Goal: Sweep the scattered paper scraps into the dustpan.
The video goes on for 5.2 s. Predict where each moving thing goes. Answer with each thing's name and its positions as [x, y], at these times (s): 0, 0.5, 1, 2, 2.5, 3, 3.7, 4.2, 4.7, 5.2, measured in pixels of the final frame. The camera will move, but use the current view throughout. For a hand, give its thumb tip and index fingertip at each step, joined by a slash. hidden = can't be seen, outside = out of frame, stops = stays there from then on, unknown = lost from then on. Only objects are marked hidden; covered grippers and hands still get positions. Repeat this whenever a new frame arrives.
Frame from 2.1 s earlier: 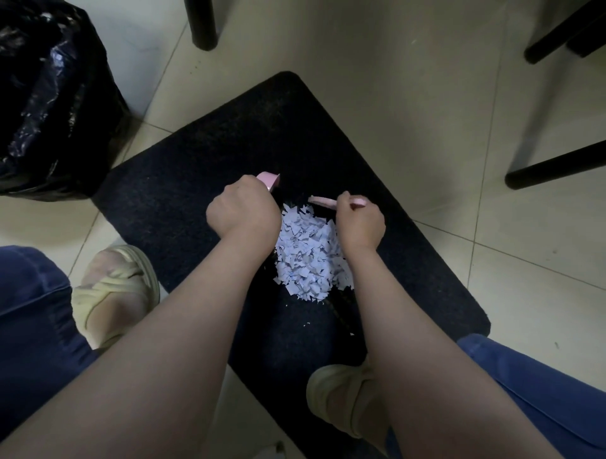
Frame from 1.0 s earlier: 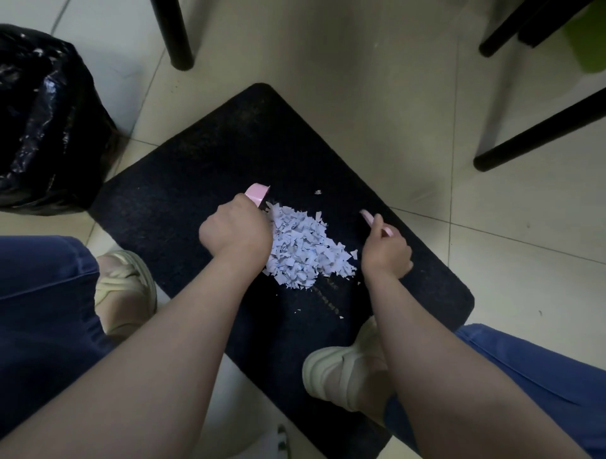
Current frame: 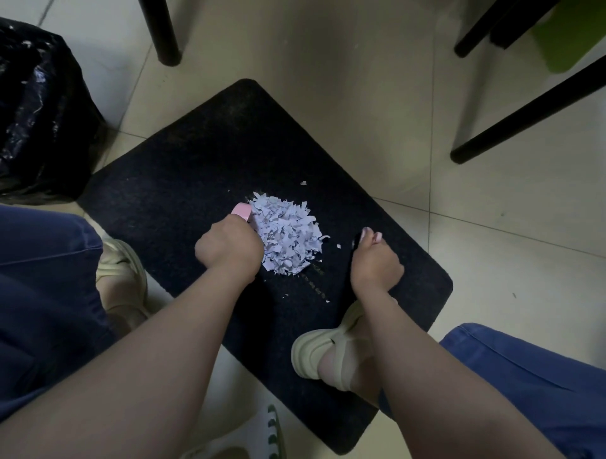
pink dustpan: [241, 213] [241, 213] [231, 217] [205, 205] [216, 188] [199, 195] [201, 212] [232, 257] [234, 265] [238, 260]
small pink hand brush: [365, 238] [347, 256] [325, 280] [274, 214] [311, 174] [282, 180] [258, 215] [325, 223] [324, 228] [334, 230]
left hand: [245, 227]/[233, 233] [243, 228]/[231, 233] [224, 240]/[220, 237] [196, 228]/[195, 217] [216, 197]/[208, 207] [197, 208]/[196, 207] [192, 232]/[196, 221] [214, 263]/[211, 256] [206, 285]/[218, 285] [209, 279]/[214, 282]
right hand: [373, 228]/[365, 248] [358, 235]/[351, 257] [340, 257]/[338, 272] [289, 194]/[291, 208] [313, 170]/[308, 180] [298, 171]/[295, 178] [271, 211]/[263, 212] [337, 225]/[330, 228] [325, 218]/[325, 231] [345, 225]/[344, 235]

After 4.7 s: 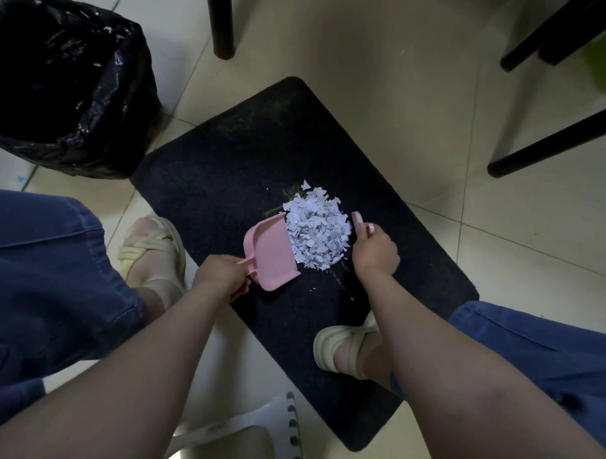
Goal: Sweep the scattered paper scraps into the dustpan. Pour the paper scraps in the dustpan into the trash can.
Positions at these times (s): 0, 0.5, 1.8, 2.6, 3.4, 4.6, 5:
pink dustpan: [272, 253] [276, 248] [279, 254] [287, 257] [280, 256] [107, 117] outside
small pink hand brush: [360, 226] [370, 229] [336, 231] [313, 238] [301, 237] [76, 61] outside
pile of white paper scraps: [316, 228] [316, 228] [313, 225] [308, 222] [297, 232] [109, 112] outside
left hand: [244, 269]/[256, 270] [247, 263]/[253, 267] [254, 262]/[254, 272] [267, 268]/[269, 278] [261, 268]/[266, 274] [84, 145]/[103, 151] outside
right hand: [363, 217]/[360, 230] [382, 225]/[379, 235] [338, 231]/[338, 237] [314, 239]/[316, 246] [303, 238]/[308, 244] [79, 55]/[118, 75] outside

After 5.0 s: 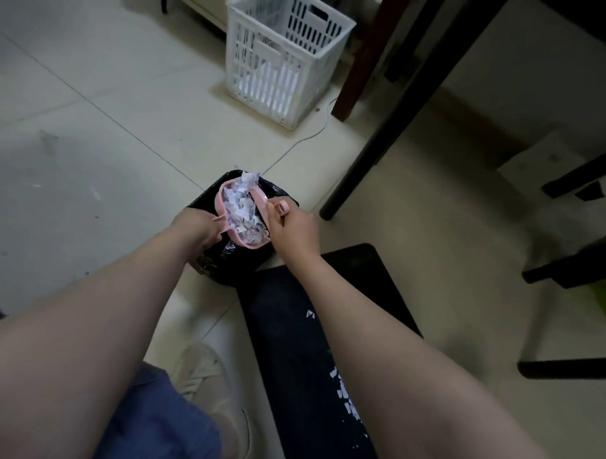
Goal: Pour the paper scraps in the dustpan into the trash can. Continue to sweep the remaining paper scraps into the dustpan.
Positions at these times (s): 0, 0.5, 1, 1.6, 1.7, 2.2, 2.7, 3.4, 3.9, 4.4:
pink dustpan: [242, 213] [229, 206] [247, 209] [254, 212] [262, 210] [334, 261] [316, 298] [322, 312] [351, 374] [338, 392]
small pink hand brush: [262, 203] [270, 237] [277, 236] [295, 246] [301, 249] [380, 313] [363, 357] [359, 366] [421, 378] [402, 361]
pile of white paper scraps: [243, 211] [251, 238] [251, 238] [251, 238] [251, 238] [251, 238] [251, 238] [394, 362] [374, 374] [374, 374]
left hand: [225, 223]/[223, 234] [208, 233]/[206, 227] [217, 230]/[227, 209] [222, 237]/[224, 225] [232, 235]/[232, 222] [309, 273]/[306, 265] [300, 323]/[296, 314] [308, 336]/[299, 327] [336, 380]/[327, 383] [316, 398]/[313, 411]
right hand: [272, 203]/[267, 210] [289, 222]/[280, 224] [296, 220]/[288, 227] [318, 234]/[305, 235] [326, 241]/[312, 239] [408, 314]/[392, 308] [382, 347]/[373, 348] [381, 359]/[370, 360] [433, 382]/[425, 378] [407, 366]/[398, 361]

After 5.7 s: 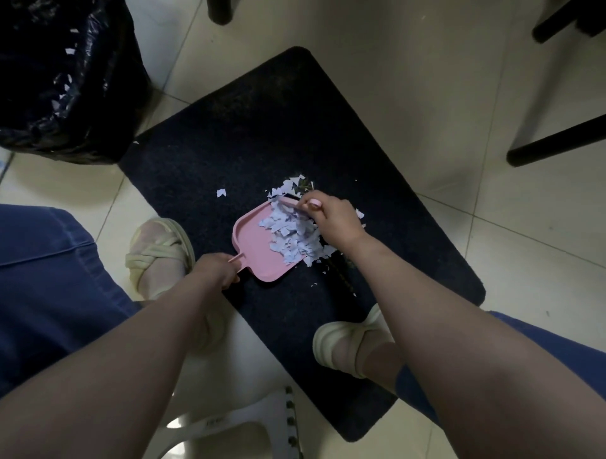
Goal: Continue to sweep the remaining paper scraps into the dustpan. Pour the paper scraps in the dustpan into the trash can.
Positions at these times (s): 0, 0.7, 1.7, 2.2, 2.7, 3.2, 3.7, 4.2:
pink dustpan: [265, 242] [260, 250] [264, 251] [266, 224] [122, 105] outside outside outside
small pink hand brush: [294, 203] [355, 226] [289, 242] [313, 214] [186, 65] outside [19, 19] outside
pile of white paper scraps: [295, 232] [282, 246] [264, 250] [270, 224] [139, 106] outside outside outside
left hand: [236, 259]/[239, 268] [230, 263]/[232, 274] [234, 262]/[235, 271] [236, 247]/[245, 252] [97, 149]/[104, 165] outside outside outside
right hand: [307, 203]/[298, 206] [364, 222]/[360, 229] [300, 217]/[298, 224] [334, 182]/[328, 193] outside/[205, 16] outside outside outside

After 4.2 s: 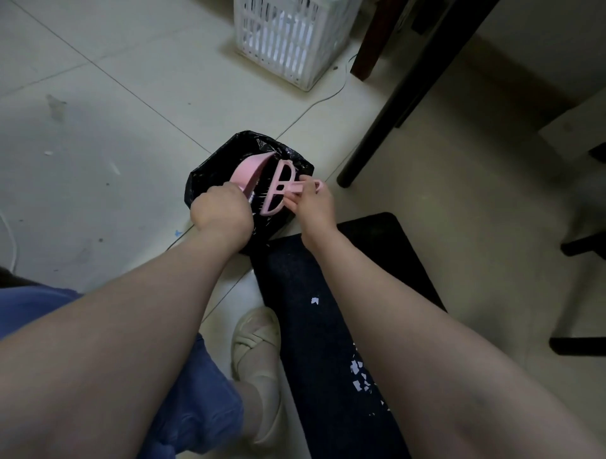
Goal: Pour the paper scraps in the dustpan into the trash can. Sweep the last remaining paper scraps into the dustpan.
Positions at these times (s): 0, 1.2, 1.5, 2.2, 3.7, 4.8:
pink dustpan: [250, 174] [317, 273] [318, 278] [318, 275] [340, 297] [345, 322]
small pink hand brush: [279, 187] [339, 322] [354, 327] [356, 310] [379, 318] [401, 307]
pile of white paper scraps: [362, 377] [362, 377] [397, 332] [366, 373] [376, 358] [386, 371]
left hand: [228, 210]/[222, 193] [310, 304]/[296, 292] [309, 309]/[296, 298] [311, 306]/[298, 295] [323, 301]/[317, 303] [332, 321]/[317, 333]
right hand: [309, 183]/[297, 179] [358, 317]/[346, 320] [378, 325]/[367, 323] [370, 302]/[363, 302] [408, 303]/[397, 318] [417, 303]/[406, 313]

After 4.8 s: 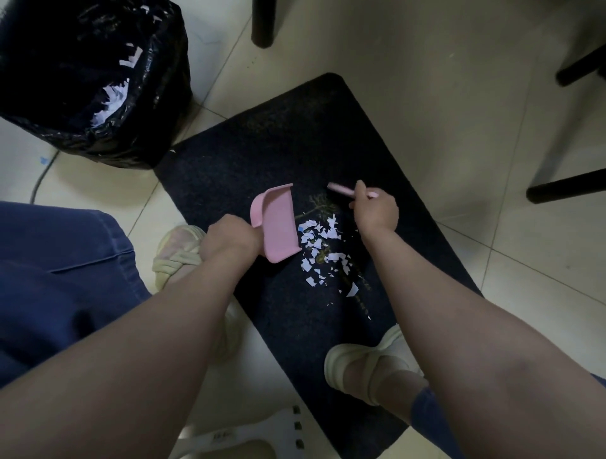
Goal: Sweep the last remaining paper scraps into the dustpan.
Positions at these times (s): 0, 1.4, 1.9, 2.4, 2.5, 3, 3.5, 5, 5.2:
pink dustpan: [276, 223] [319, 242] [303, 249] [321, 256] [326, 257] [340, 257] [335, 258] [318, 254] [320, 254]
small pink hand brush: [345, 191] [384, 280] [387, 294] [407, 300] [411, 300] [433, 311] [420, 319] [407, 297] [393, 291]
left hand: [258, 225]/[246, 242] [298, 244]/[289, 253] [280, 256]/[272, 265] [292, 262]/[288, 267] [297, 263]/[294, 265] [315, 259]/[307, 264] [306, 264]/[303, 268] [293, 265]/[290, 266] [293, 264]/[291, 264]
right hand: [361, 182]/[351, 197] [403, 260]/[389, 282] [398, 273]/[387, 298] [433, 292]/[412, 305] [447, 290]/[424, 307] [461, 295]/[440, 314] [444, 303]/[427, 318] [445, 281]/[419, 298] [422, 274]/[402, 297]

